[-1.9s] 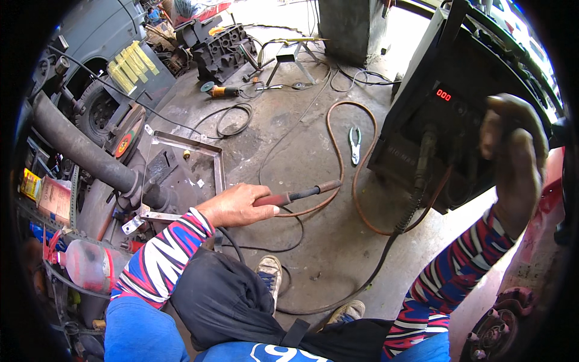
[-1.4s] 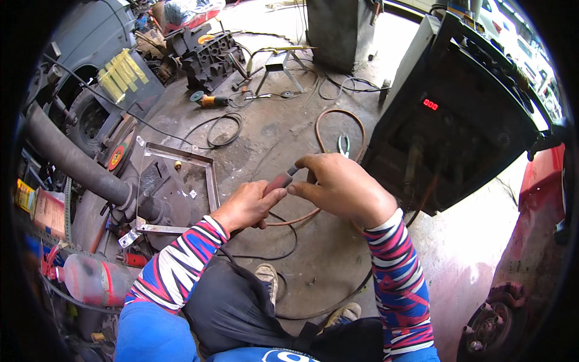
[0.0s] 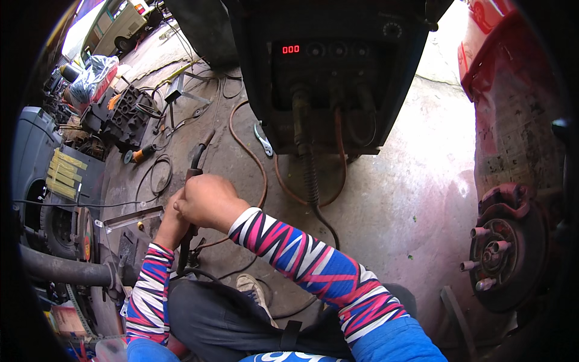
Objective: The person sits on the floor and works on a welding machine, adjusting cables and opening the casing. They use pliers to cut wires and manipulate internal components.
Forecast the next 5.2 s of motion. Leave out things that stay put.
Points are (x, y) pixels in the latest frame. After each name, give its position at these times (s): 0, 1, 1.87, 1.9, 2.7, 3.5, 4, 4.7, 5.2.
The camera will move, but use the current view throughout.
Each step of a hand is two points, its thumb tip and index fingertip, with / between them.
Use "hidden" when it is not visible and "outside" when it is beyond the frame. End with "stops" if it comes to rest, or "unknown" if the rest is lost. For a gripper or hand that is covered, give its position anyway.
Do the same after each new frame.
welding torch with red handle: (194, 172) (194, 177) (247, 190) (247, 190) (239, 207) (257, 193) (243, 196) stops
left hand: (193, 195)/(199, 193) (195, 196)/(205, 191) (229, 217)/(232, 194) (230, 219)/(234, 195) (228, 226)/(237, 202) (240, 222)/(241, 203) (231, 220)/(239, 201) (241, 218)/(249, 196) (244, 217)/(252, 197)
right hand: (180, 204)/(194, 203) (182, 209)/(200, 205) (232, 203)/(239, 206) (233, 205)/(240, 208) (223, 215)/(232, 196) (238, 204)/(250, 188) (224, 202)/(235, 190) (227, 205)/(237, 194) (225, 201)/(235, 193)

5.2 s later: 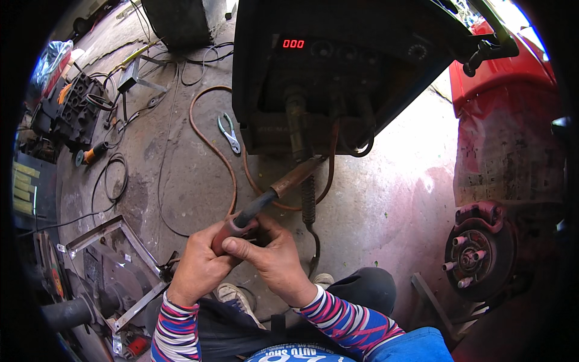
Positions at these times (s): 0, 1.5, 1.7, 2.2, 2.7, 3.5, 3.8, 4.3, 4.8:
welding torch with red handle: (235, 225) (233, 223) (219, 222) (161, 179) (154, 182) stops
left hand: (246, 251)/(248, 225) (242, 250)/(246, 224) (221, 245)/(210, 226) (164, 192)/(154, 191) (180, 175)/(178, 174) (148, 205)/(148, 206) (99, 224)/(106, 224) (107, 198)/(103, 195) (116, 180)/(112, 179)
right hand: (226, 241)/(231, 225) (225, 238)/(230, 224) (217, 236)/(224, 215) (300, 139)/(297, 104) outside outside outside unknown

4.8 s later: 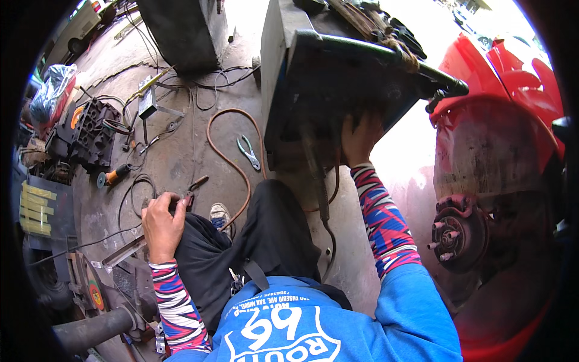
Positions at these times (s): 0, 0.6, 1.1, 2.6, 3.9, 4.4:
blue-gray welder side cover: (276, 63) (276, 63) (276, 63) (276, 63) (317, 75) (313, 70)
left hand: (182, 201)/(176, 201) (176, 204)/(168, 203) (177, 197)/(170, 197) (146, 263)/(163, 252) (271, 93)/(278, 110) (270, 95)/(281, 122)
right hand: (347, 113)/(366, 104) (341, 106)/(356, 102) (344, 116)/(356, 102) (368, 35)/(367, 22) (372, 20)/(376, 42) (377, 30)/(380, 47)

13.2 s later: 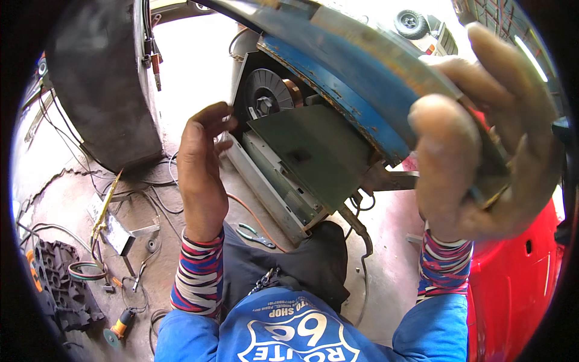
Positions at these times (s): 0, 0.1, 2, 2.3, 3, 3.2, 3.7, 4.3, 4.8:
blue-gray welder side cover: (380, 59) (349, 63) (448, 105) (417, 79) (379, 53) (391, 62) (351, 82) (224, 60) (220, 101)
left hand: (188, 128)/(221, 106) (175, 117)/(221, 88) (181, 288)/(183, 278) (223, 192)/(233, 189) (212, 134)/(222, 137) (202, 115)/(209, 112) (203, 26)/outside (194, 32)/(192, 22) (176, 45)/(178, 30)
right hand: (409, 136)/(464, 84) (381, 160)/(444, 94) (512, 42)/(494, 49) unknown

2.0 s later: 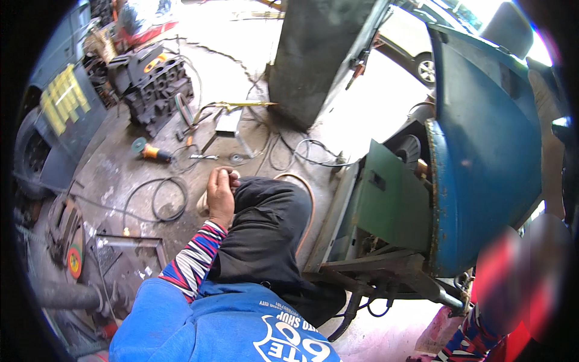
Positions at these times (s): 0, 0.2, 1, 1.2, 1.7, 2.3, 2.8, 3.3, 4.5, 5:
blue-gray welder side cover: (489, 145) (493, 161) (496, 181) (499, 191) (458, 178) (387, 77) (366, 86) (374, 114) (484, 171) hidden
left hand: (223, 170)/(232, 169) (318, 157)/(324, 167) (349, 143)/(353, 154) (355, 123)/(361, 128) (393, 58)/(404, 37) (391, 65)/(394, 58) (375, 61)/(383, 54) (353, 76)/(366, 69) (346, 120)/(354, 120) (334, 95)/(339, 102)

